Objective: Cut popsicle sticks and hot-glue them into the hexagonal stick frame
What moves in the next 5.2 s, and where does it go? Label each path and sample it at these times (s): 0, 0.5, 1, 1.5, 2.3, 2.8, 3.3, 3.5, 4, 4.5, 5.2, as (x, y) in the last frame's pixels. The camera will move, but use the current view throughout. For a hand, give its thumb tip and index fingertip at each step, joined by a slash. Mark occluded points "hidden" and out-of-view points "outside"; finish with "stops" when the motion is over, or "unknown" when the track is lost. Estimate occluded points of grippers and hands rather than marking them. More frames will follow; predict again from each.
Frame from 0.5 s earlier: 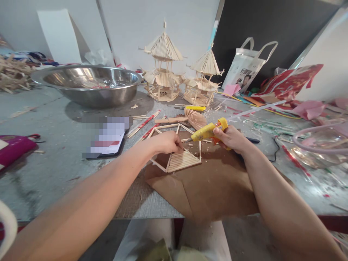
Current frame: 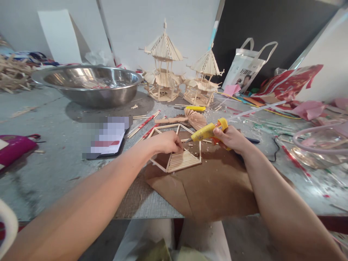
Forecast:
yellow hot glue gun: (209, 130) (210, 131) (220, 120) (217, 124) (214, 125) (214, 124) (214, 124) (214, 124) (214, 124) (212, 122) (202, 128)
left hand: (181, 153)/(181, 153) (182, 153)/(181, 152) (183, 153)/(181, 154) (183, 152)/(180, 155) (182, 153)/(181, 155) (180, 154)/(182, 154) (179, 154)/(182, 154) (179, 154)/(182, 154) (178, 154)/(183, 154) (178, 151)/(183, 152) (177, 145)/(181, 146)
right hand: (212, 128)/(216, 141) (213, 129)/(215, 141) (220, 118)/(217, 129) (216, 121)/(216, 128) (215, 125)/(214, 128) (216, 124)/(216, 126) (215, 125)/(215, 126) (215, 125)/(215, 127) (213, 125)/(213, 128) (212, 125)/(213, 125) (202, 135)/(203, 127)

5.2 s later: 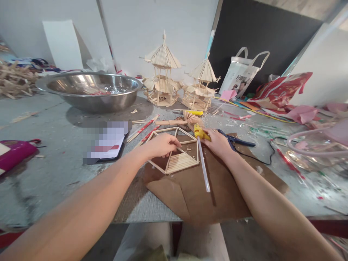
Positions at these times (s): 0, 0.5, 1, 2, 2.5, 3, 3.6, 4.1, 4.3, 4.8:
hexagonal stick frame: (173, 150) (170, 145) stops
red-printed chopstick packet: (146, 137) (146, 137) (147, 132) (148, 125) (149, 124) (148, 124) (144, 122) (197, 133) (200, 131) (195, 136)
left hand: (176, 149)/(180, 150) (172, 144)/(177, 145) (153, 119)/(152, 122) (151, 131)/(141, 134) (148, 133)/(147, 135) (150, 133)/(147, 137) (139, 129)/(140, 129) (186, 140)/(188, 140) (185, 139)/(178, 146) (188, 142)/(181, 150)
right hand: (200, 139)/(202, 131) (206, 141)/(204, 134) (217, 131)/(213, 131) (212, 133)/(210, 133) (213, 133)/(210, 134) (213, 133)/(210, 134) (213, 132)/(210, 133) (211, 126)/(205, 131) (218, 122)/(213, 125) (200, 132)/(196, 135)

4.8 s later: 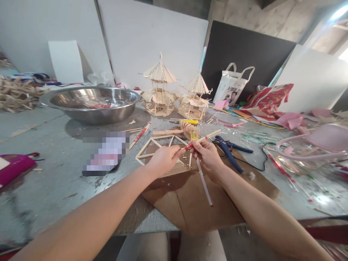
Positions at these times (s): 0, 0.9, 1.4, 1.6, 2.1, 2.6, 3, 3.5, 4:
yellow hot glue gun: (195, 136) (195, 136) (195, 136) (195, 136) (198, 144) (209, 132) (201, 138) (197, 141) (196, 140)
red-printed chopstick packet: (189, 146) (184, 142) (162, 121) (149, 119) (145, 131) (145, 131) (145, 130) (144, 130) (141, 136)
long wooden chopstick: (207, 137) (202, 135) (222, 127) (226, 152) hidden hidden hidden hidden hidden
left hand: (184, 151)/(178, 159) (178, 145)/(169, 155) (153, 130)/(150, 135) (141, 129)/(142, 128) (140, 140)/(146, 134) (141, 141)/(144, 137) (143, 139)/(143, 137) (144, 140)/(143, 137) (146, 138)/(145, 135)
right hand: (195, 141)/(191, 144) (211, 133)/(210, 138) (243, 130)/(241, 132) (237, 126)/(236, 130) (207, 152)/(205, 148) (215, 141)/(217, 140) (210, 145)/(211, 143) (208, 146)/(205, 142) (208, 149)/(207, 150)

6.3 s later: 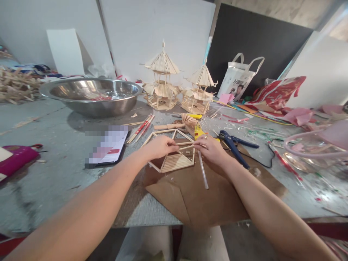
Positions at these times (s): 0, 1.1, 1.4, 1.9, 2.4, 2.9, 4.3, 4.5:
short wooden stick: (186, 147) (182, 152) (182, 152) (182, 152) (183, 151) (183, 152) (179, 130) (181, 130)
blue ratchet cutter: (233, 144) (233, 144) (233, 144) (233, 144) (233, 144) (233, 144) (228, 142) (232, 134)
left hand: (180, 148)/(176, 152) (176, 153)/(169, 158) (176, 154)/(170, 157) (176, 152)/(172, 156) (179, 151)/(175, 155) (180, 152)/(175, 155) (175, 135)/(174, 139) (176, 136)/(175, 140)
right hand: (194, 146)/(192, 147) (189, 151)/(188, 151) (189, 151)/(188, 151) (189, 152)/(188, 151) (189, 152)/(188, 151) (189, 152)/(188, 151) (229, 148)/(233, 147) (234, 139)/(238, 139)

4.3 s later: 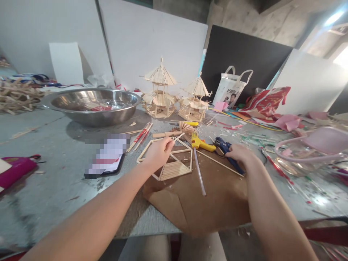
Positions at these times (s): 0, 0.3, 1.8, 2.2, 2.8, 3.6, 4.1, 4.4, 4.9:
short wooden stick: (177, 138) (179, 138) (186, 125) (183, 130) (194, 132) stops
blue ratchet cutter: (225, 148) (228, 140) (218, 139) (229, 141) (201, 141) (198, 142) stops
left hand: (174, 143)/(173, 147) (174, 144)/(174, 148) (184, 132)/(184, 140) (183, 134)/(184, 139) (191, 137)/(190, 142) (190, 139)/(189, 145) (191, 139)/(187, 146) stops
right hand: (225, 154)/(229, 153) (230, 145)/(234, 145) (200, 157)/(198, 146) (207, 148)/(205, 138) (203, 150)/(202, 136) (202, 152)/(200, 140) (203, 153)/(200, 144) (206, 154)/(200, 142) (201, 152)/(200, 148)

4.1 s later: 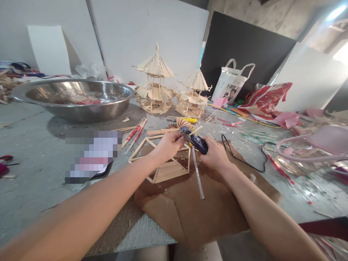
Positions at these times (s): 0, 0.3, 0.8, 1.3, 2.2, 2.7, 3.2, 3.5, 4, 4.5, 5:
left hand: (189, 138)/(185, 146) (189, 139)/(185, 147) (190, 137)/(186, 148) (189, 139)/(182, 149) (190, 142)/(189, 139) (197, 146)/(192, 140) (196, 144)/(190, 141) (196, 144)/(190, 141) (194, 145)/(188, 142) (188, 140)/(187, 140) (186, 140)/(188, 138)
right hand: (201, 152)/(199, 143) (204, 154)/(199, 141) (199, 152)/(199, 146) (199, 152)/(200, 148) (199, 152)/(201, 149) (196, 153)/(198, 151) (195, 152)/(197, 150) (196, 153)/(198, 152) (196, 152)/(199, 150) (198, 150)/(199, 142) (201, 154)/(198, 139)

